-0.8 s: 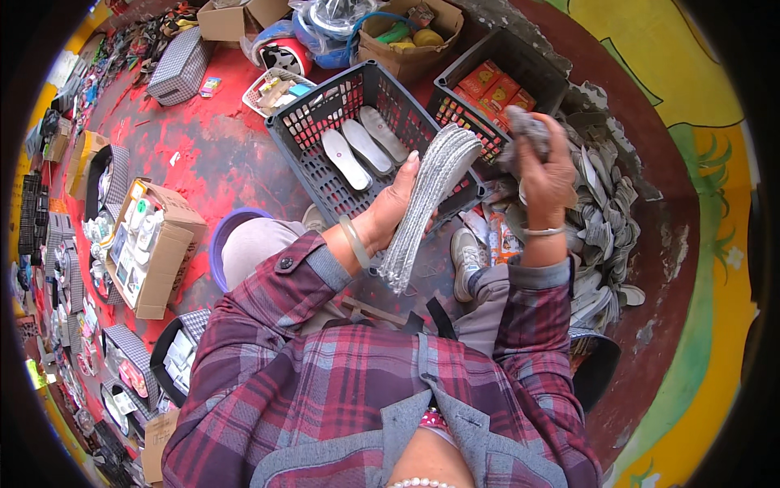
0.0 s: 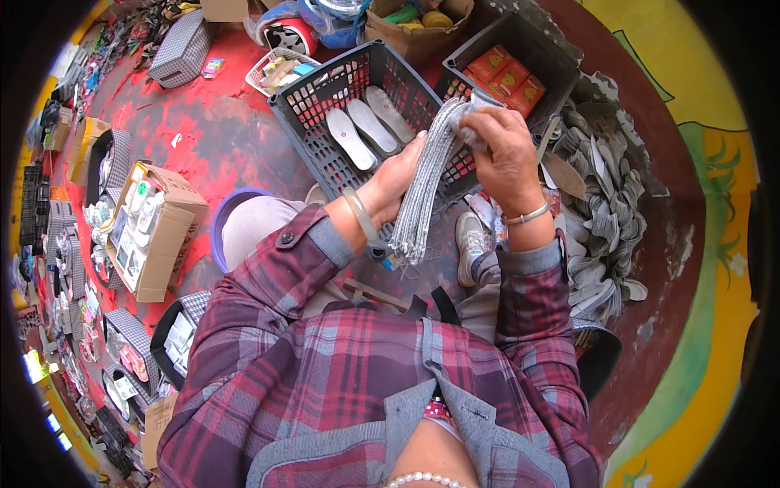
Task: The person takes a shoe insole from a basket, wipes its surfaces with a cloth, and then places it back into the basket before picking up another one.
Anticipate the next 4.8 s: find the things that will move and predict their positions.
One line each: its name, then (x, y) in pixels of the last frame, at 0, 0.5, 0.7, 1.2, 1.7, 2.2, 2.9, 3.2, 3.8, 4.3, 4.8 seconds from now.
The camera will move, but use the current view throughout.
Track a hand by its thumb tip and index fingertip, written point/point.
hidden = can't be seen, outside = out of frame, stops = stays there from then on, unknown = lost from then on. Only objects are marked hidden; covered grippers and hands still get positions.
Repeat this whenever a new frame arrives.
stack of white insoles: (427, 177) (393, 137) (377, 128) (410, 152) (442, 196) (423, 157) (449, 137) (456, 128) (424, 135) (445, 149) (350, 135)
grey cloth: (469, 124) (409, 187) (430, 183) (477, 174) (497, 199) (504, 189) (489, 204) (492, 202) (497, 198) (476, 217) (474, 220)
left hand: (420, 131)/(448, 147) (371, 107)/(405, 112) (356, 99)/(389, 110) (391, 135)/(442, 141) (442, 188)/(461, 186) (419, 159)/(428, 153) (439, 144)/(455, 117) (440, 136)/(433, 109) (418, 122)/(431, 113) (445, 151)/(440, 125) (350, 137)/(335, 133)
right hand: (478, 142)/(463, 128) (423, 245)/(415, 237) (442, 246)/(436, 240) (492, 159)/(482, 130) (494, 149)/(480, 137) (523, 137)/(513, 129) (479, 160)/(462, 150) (455, 164)/(459, 144) (478, 147)/(479, 134) (452, 170)/(448, 148) (461, 176)/(460, 154)

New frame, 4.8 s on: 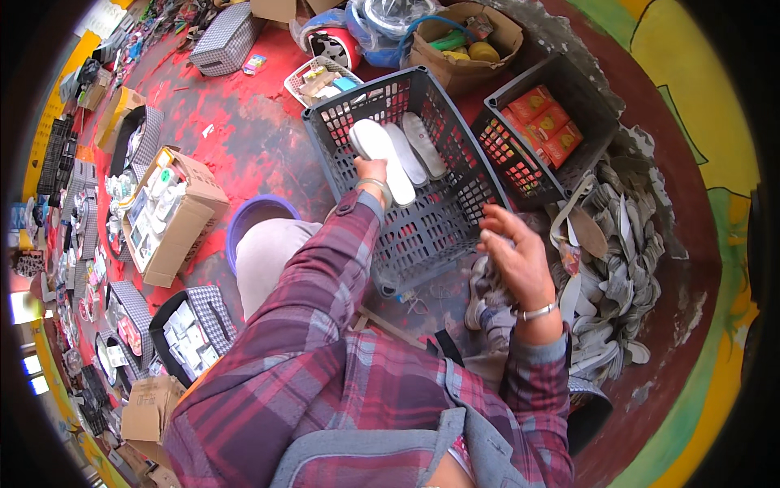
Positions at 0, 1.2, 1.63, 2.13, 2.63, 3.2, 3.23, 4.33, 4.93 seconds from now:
stack of white insoles: (383, 160) (357, 168) (356, 164) (353, 169) (357, 170) (357, 169) (358, 167) (360, 176) (360, 176)
grey cloth: (490, 281) hidden hidden hidden hidden hidden hidden (484, 241) (300, 137)
left hand: (382, 162)/(368, 155) (349, 177)/(335, 173) (364, 172)/(353, 158) (370, 177)/(366, 159) (369, 188)/(345, 182) (369, 190)/(353, 182) (372, 191)/(359, 183) (405, 206)/(403, 206) (283, 125)/(289, 105)
right hand: (485, 235)/(488, 209) (444, 264)/(446, 241) (441, 267)/(443, 244) (446, 263)/(447, 241) (443, 267)/(445, 246) (442, 267)/(444, 244) (442, 267)/(444, 244) (519, 207)/(498, 197) (521, 186)/(502, 170)

